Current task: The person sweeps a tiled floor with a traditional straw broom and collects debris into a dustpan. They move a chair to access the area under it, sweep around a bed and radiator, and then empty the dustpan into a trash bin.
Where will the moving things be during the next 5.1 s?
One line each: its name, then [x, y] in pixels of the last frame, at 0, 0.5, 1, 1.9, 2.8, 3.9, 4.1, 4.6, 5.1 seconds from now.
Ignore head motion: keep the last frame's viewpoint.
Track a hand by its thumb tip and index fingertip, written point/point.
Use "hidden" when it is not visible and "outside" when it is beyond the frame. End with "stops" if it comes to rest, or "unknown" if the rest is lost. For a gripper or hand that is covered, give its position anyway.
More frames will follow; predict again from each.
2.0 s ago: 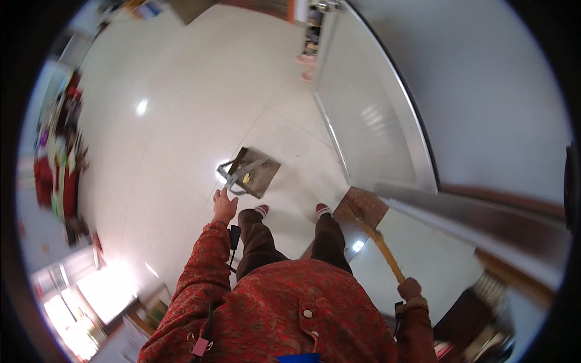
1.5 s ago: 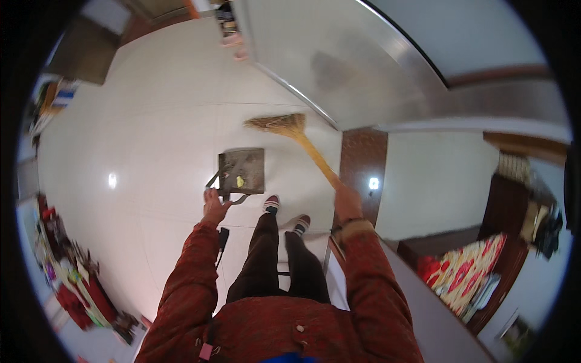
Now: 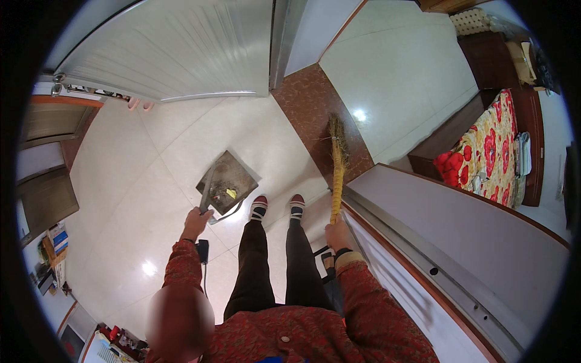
long-handled metal dustpan: [227, 183] [259, 172] [282, 166] [286, 160] [281, 162] [256, 173] [245, 177] [224, 196] [216, 207]
straw broom: [339, 163] [347, 166] [363, 159] [341, 191] [346, 193] [353, 112] [333, 126] [345, 189] [320, 201]
left hand: [212, 212]/[202, 216] [259, 198]/[245, 200] [296, 180]/[280, 183] [310, 177]/[294, 177] [296, 180]/[280, 182] [250, 195]/[238, 203] [234, 203]/[226, 212] [204, 223]/[200, 232] [190, 234]/[190, 243]
right hand: [330, 226]/[337, 216] [344, 228]/[353, 219] [352, 213]/[356, 208] [349, 262]/[355, 252] [348, 263]/[355, 252] [344, 155]/[345, 151] [333, 176]/[337, 169] [349, 253]/[352, 245] [301, 254]/[306, 252]

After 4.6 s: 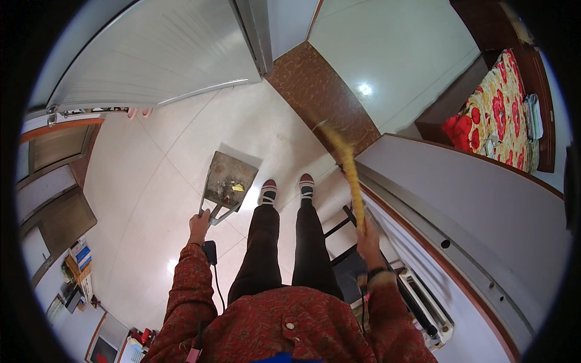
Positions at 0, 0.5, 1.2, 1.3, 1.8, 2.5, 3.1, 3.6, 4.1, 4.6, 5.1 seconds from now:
long-handled metal dustpan: [230, 181] [223, 198] [207, 228] [204, 233] [192, 236] [179, 240] [178, 247] [176, 249] [180, 260] [182, 262] [184, 264]
straw broom: [347, 158] [323, 174] [295, 206] [284, 212] [298, 171] [230, 179] [206, 203] [246, 233] [210, 259] [222, 234] [249, 260]
left hand: [209, 210]/[206, 219] [197, 223]/[199, 233] [179, 249]/[184, 258] [177, 253]/[182, 263] [174, 260]/[178, 267] [173, 264]/[176, 270] [174, 265]/[175, 271] [178, 267]/[176, 270] [176, 274]/[173, 275] [182, 274]/[178, 273] [189, 275]/[184, 274]
right hand: [358, 226]/[361, 217] [310, 231]/[315, 228] [276, 252]/[280, 249] [273, 259]/[276, 255] [285, 223]/[289, 217] [251, 237]/[255, 229] [240, 259]/[241, 247] [260, 289]/[265, 279] [219, 294]/[221, 290] [244, 282]/[246, 272] [258, 306]/[264, 298]

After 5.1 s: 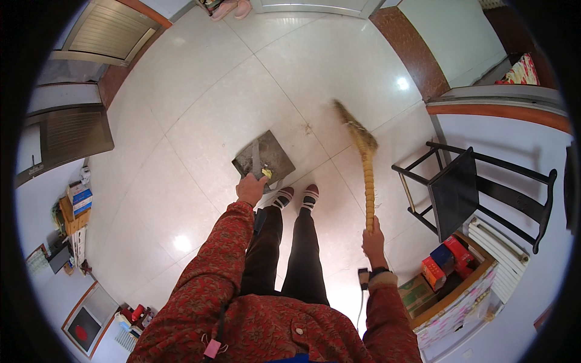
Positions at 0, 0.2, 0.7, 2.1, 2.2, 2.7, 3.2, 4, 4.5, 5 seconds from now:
straw broom: [367, 155] [360, 163] [310, 188] [336, 164] [331, 162] hidden hidden [405, 254] [409, 274] [435, 274]
right hand: [364, 229]/[375, 214] [339, 229]/[350, 218] [327, 266]/[333, 249] [349, 222]/[347, 227] [346, 218]/[345, 223] [341, 201]/[340, 207] [342, 210]/[342, 216] [415, 259]/[414, 263] [381, 300]/[378, 300] [412, 292]/[412, 289]

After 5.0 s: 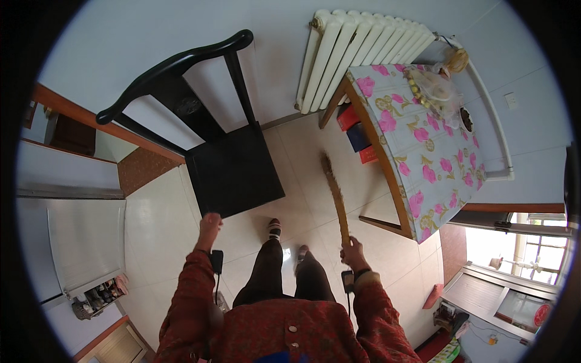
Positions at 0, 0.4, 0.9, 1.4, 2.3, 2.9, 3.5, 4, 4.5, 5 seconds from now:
straw broom: [338, 198] [326, 144] [317, 148] [313, 186] [312, 187] [319, 173] [307, 159] [306, 156] [290, 144] [234, 148]
black wooden chair: [229, 156] [229, 156] [229, 156] [229, 156] [228, 158] [236, 190] [240, 262] [245, 282] [241, 278] [233, 279]
left hand: [217, 215]/[218, 217] [219, 214]/[221, 217] [238, 240]/[238, 242] [170, 119]/[162, 121] [150, 98]/[159, 97] [109, 215]/[126, 198] [151, 335]/[155, 318] [166, 354]/[169, 338] [149, 342]/[164, 328] [149, 335]/[163, 323]
right hand: [342, 243]/[343, 238] [329, 182]/[329, 177] [341, 193]/[341, 184] [344, 239]/[344, 230] [330, 246]/[332, 234] [349, 216]/[347, 207] [348, 192]/[345, 187] [345, 183]/[342, 177] [327, 175]/[324, 169] [264, 171]/[264, 169]

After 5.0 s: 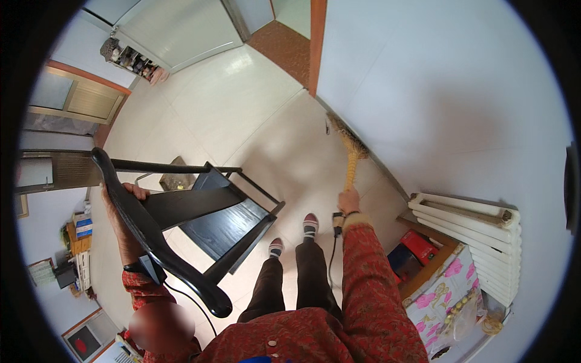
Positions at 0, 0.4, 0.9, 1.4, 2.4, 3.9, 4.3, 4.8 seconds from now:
straw broom: [353, 153] [325, 167] [312, 108] [361, 166] [295, 144] [325, 196] [326, 242] [392, 209]
black wooden chair: [218, 214] [209, 211] [220, 204] [219, 205] [219, 207] [220, 236] [230, 234] [235, 231]
left hand: [105, 185]/[129, 193] [122, 194]/[126, 186] [118, 194]/[125, 188] [118, 195]/[126, 189] [119, 188]/[129, 186] [121, 170]/[131, 167] [117, 168]/[127, 164] [111, 178]/[127, 174]
right hand: [342, 197]/[343, 195] [341, 224]/[344, 212] [336, 152]/[336, 145] [374, 236]/[378, 226] [320, 188]/[321, 183] [326, 252]/[327, 249] [339, 292]/[340, 284] [376, 256]/[380, 251]

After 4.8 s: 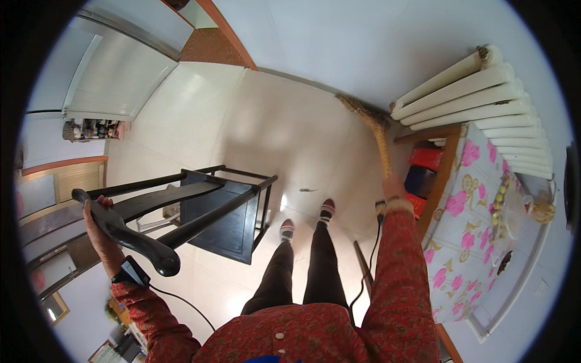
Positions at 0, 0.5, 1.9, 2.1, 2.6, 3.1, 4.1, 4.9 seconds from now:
straw broom: [377, 128] [330, 197] [321, 226] [320, 243] [347, 230] [362, 217] [382, 219] [380, 216]
black wooden chair: [213, 211] [210, 217] [206, 231] [204, 236] [200, 256] [217, 277] [371, 145] [345, 117]
left hand: [86, 202]/[101, 197] [91, 195]/[101, 191] [89, 206]/[99, 175] [92, 202]/[102, 175] [87, 224]/[98, 203] [35, 243]/[52, 214] outside outside
right hand: [384, 182]/[386, 177] [347, 254]/[348, 246] [322, 273]/[324, 268] [331, 283]/[333, 278] [351, 290]/[355, 281] [366, 271]/[367, 265] [376, 269]/[375, 263] [370, 264]/[369, 260]

